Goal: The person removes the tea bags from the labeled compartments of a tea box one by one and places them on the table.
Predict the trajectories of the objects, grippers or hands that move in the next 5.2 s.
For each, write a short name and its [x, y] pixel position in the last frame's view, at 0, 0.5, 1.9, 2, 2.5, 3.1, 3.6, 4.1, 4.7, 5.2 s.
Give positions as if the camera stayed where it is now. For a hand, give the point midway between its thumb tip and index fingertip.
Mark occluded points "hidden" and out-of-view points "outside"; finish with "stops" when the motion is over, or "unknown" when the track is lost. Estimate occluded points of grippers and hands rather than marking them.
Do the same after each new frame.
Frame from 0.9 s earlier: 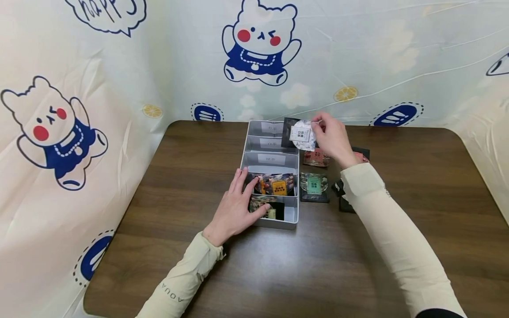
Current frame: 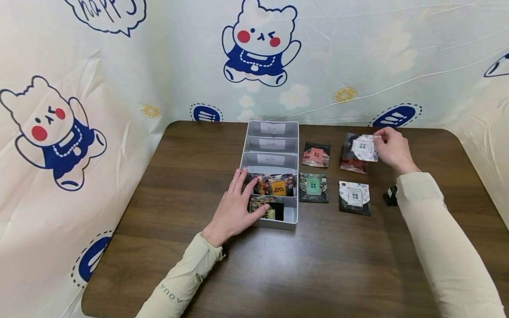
white and black tea bag: [362, 148] [390, 161] [389, 170] stops
orange-label tea bag: [279, 185] [279, 185] [279, 185] [279, 185] [279, 185] [279, 185] [279, 185] [279, 187] [276, 184] [291, 170]
right hand: [370, 135] [399, 150] [398, 161] [397, 160] [373, 148] [307, 162] [281, 176] [280, 179] [281, 185] [299, 161]

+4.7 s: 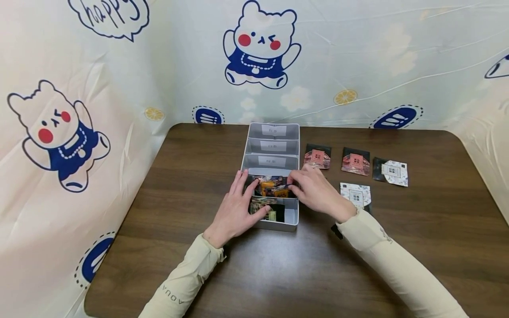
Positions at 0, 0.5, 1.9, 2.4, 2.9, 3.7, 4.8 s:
orange-label tea bag: [277, 185] [291, 171] [389, 195] [399, 208] stops
right hand: [282, 187] [299, 163] [395, 182] [404, 194] [400, 196] [395, 192] [297, 175]

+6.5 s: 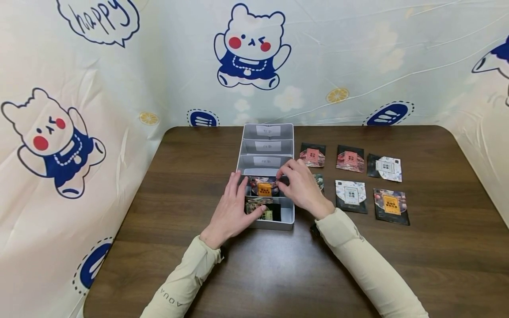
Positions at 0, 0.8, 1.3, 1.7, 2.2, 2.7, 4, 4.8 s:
orange-label tea bag: [265, 187] [263, 188] [265, 184] [270, 176] [290, 160] [310, 163] [312, 225] [314, 229]
right hand: [270, 182] [264, 187] [266, 180] [275, 169] [298, 154] [318, 154] [315, 213] [316, 217]

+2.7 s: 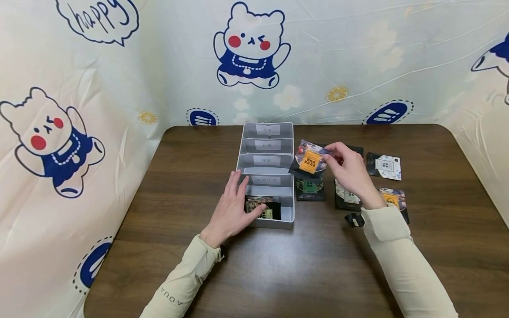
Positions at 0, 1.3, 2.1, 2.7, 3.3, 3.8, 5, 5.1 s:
orange-label tea bag: [310, 162] [311, 223] [313, 227] stops
right hand: [318, 153] [315, 212] [316, 215] [315, 215] [315, 212] [302, 197] [268, 207] [268, 207]

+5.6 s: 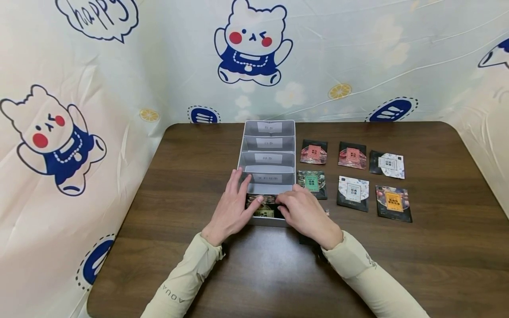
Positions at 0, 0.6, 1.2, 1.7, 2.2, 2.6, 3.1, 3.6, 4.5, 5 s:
pale green and black tea bag: [268, 208] [272, 207] [278, 196] [282, 189] [292, 183] [310, 185] [347, 206] [358, 222] [360, 235] [360, 235]
right hand: [270, 207] [279, 200] [288, 192] [296, 186] [308, 181] [326, 185] [357, 197] [368, 211] [368, 225] [367, 225]

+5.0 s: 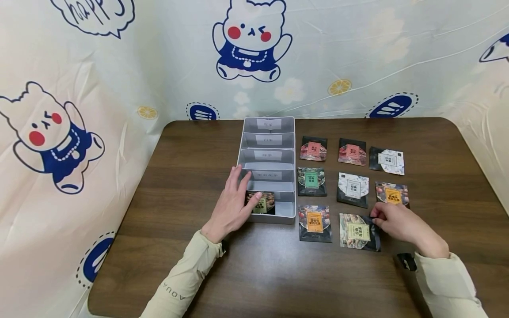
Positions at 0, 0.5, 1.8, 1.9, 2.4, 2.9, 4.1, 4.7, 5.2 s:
pale green and black tea bag: [262, 203] [262, 203] [262, 203] [262, 203] [262, 203] [262, 203] [259, 204] [264, 203] [272, 193]
right hand: [366, 222] [367, 221] [307, 191] [294, 193] [266, 198] [261, 197] [258, 203] [266, 195] [278, 181]

